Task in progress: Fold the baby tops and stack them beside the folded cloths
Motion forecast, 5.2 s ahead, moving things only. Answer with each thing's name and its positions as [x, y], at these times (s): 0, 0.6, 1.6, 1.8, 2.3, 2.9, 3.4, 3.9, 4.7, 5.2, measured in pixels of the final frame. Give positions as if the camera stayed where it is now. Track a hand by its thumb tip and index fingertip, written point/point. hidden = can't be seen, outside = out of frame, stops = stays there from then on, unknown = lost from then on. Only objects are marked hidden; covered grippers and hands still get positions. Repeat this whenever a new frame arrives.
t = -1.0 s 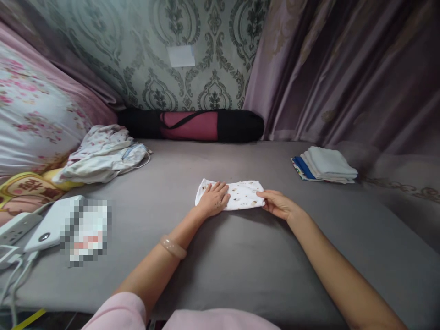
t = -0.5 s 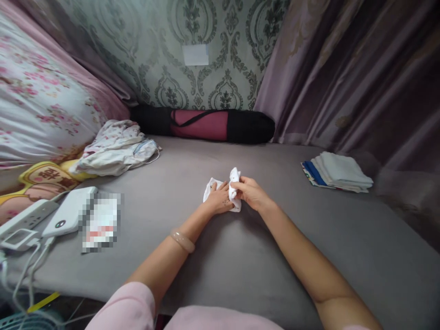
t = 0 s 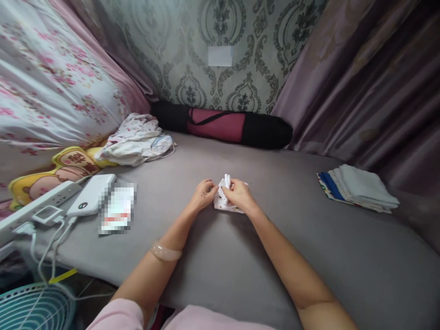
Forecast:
white baby top with small dark print: [226, 196] [231, 198] [226, 197] [229, 195] [232, 195] [231, 197] [236, 196] [221, 163] [228, 184] [223, 182]
left hand: [217, 187]/[218, 190] [222, 195]/[218, 197] [209, 185]/[212, 185] [208, 184]/[211, 185] [216, 187]/[213, 193] [223, 195]/[215, 199] [230, 190]/[223, 193] [221, 170]/[220, 167] [245, 179]/[236, 168] [250, 185]/[241, 174]
right hand: [224, 189]/[225, 188] [235, 185]/[231, 183] [227, 187]/[226, 179] [217, 192]/[219, 180] [226, 192]/[223, 182] [264, 189]/[260, 186] stops

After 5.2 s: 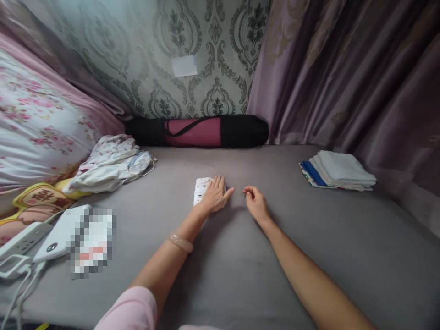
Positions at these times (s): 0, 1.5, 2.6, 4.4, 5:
white baby top with small dark print: [205, 191] [213, 196] [246, 196] [381, 217] [390, 218]
left hand: [232, 189]/[223, 179] [213, 189]/[208, 190] [228, 183]/[230, 183] [230, 197]/[231, 194] [230, 196]/[231, 194]
right hand: [248, 193]/[244, 190] [247, 194]/[243, 190] [241, 194]/[240, 191] [395, 214]/[394, 210] [351, 202]/[362, 201]

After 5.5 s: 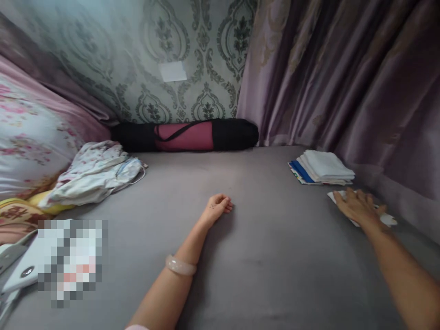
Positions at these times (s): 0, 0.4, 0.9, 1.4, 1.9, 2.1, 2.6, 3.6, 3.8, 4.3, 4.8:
white baby top with small dark print: [361, 207] [350, 206] stops
white baby top with blue trim and ties: [103, 182] [103, 182] [103, 182] [103, 182] [105, 177] [105, 177] [104, 174] [169, 170] [180, 170] [205, 176] [198, 175]
left hand: [231, 199]/[231, 202] [230, 199]/[231, 203] [228, 200]/[230, 203] [166, 191]/[169, 192] [76, 189]/[66, 183] [75, 193]/[66, 189] [94, 181]/[93, 180] [145, 129]/[140, 125] [161, 134]/[154, 120] [196, 151]/[196, 134] [192, 160]/[187, 132]
right hand: [335, 192]/[347, 190] [285, 193]/[289, 187] [249, 205]/[250, 194] [249, 205]/[250, 194] [249, 205]/[250, 194] [249, 205]/[250, 194] [249, 205]/[250, 193] [249, 205]/[250, 194] [249, 204]/[249, 194] [212, 189]/[213, 186] [201, 198]/[204, 201]

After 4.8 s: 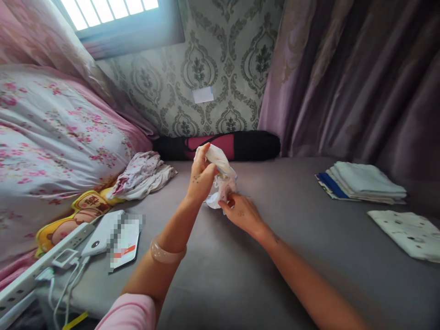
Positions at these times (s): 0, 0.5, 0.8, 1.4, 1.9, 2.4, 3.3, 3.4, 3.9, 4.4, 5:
white baby top with blue trim and ties: [221, 179] [230, 191] [244, 206] [246, 209] [244, 207] [246, 206] [238, 206] [238, 208] [240, 208] [241, 208] [238, 204]
left hand: [216, 167]/[213, 143] [207, 171]/[202, 157] [220, 186]/[221, 190] [239, 199]/[240, 198] [243, 191]/[246, 190] [239, 190]/[243, 190] [226, 180]/[231, 181] [223, 182]/[227, 183] [228, 194]/[227, 191] [226, 194]/[227, 194] [220, 185]/[219, 186]
right hand: [222, 201]/[224, 204] [260, 178]/[259, 178] [267, 186]/[272, 189] [266, 198]/[268, 199] [257, 196]/[254, 196] [269, 189]/[266, 191] [250, 189]/[249, 192] [251, 189]/[250, 192] [256, 185]/[256, 187] stops

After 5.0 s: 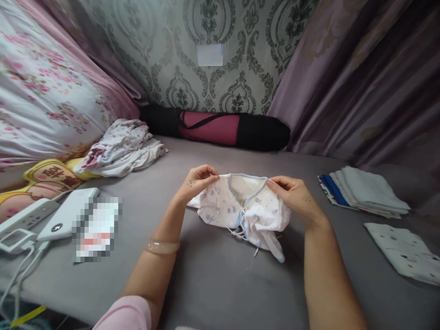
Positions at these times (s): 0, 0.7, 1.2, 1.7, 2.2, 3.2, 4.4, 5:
white baby top with blue trim and ties: [241, 206] [244, 195] [258, 185] [255, 198] [251, 183] [251, 180] [248, 239] [237, 218]
left hand: [220, 177]/[217, 177] [221, 160]/[220, 161] [222, 126]/[221, 127] [223, 149]/[219, 150] [235, 137]/[230, 141] [236, 128]/[232, 132] [214, 137]/[209, 137] [223, 176]/[221, 179]
right hand: [267, 184]/[264, 185] [278, 174]/[270, 175] [329, 148]/[307, 148] [300, 170]/[284, 172] [287, 155]/[276, 158] [284, 145]/[275, 149] [325, 164]/[302, 168] [258, 184]/[258, 187]

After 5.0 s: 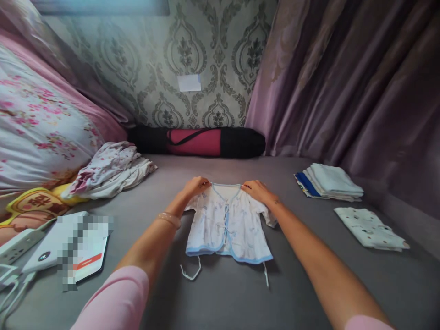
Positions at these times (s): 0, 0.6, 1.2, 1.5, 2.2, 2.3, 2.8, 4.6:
white baby top with blue trim and ties: [227, 221] [227, 210] [228, 209] [231, 210] [230, 209] [230, 209] [231, 209] [223, 208]
left hand: [210, 184]/[209, 188] [212, 179]/[209, 180] [232, 186]/[236, 186] unknown
right hand: [242, 187]/[243, 190] [240, 181]/[244, 183] [262, 173]/[259, 188] [261, 199]/[268, 203] [280, 181]/[279, 182] [282, 184]/[280, 185] [277, 185]/[274, 182] unknown

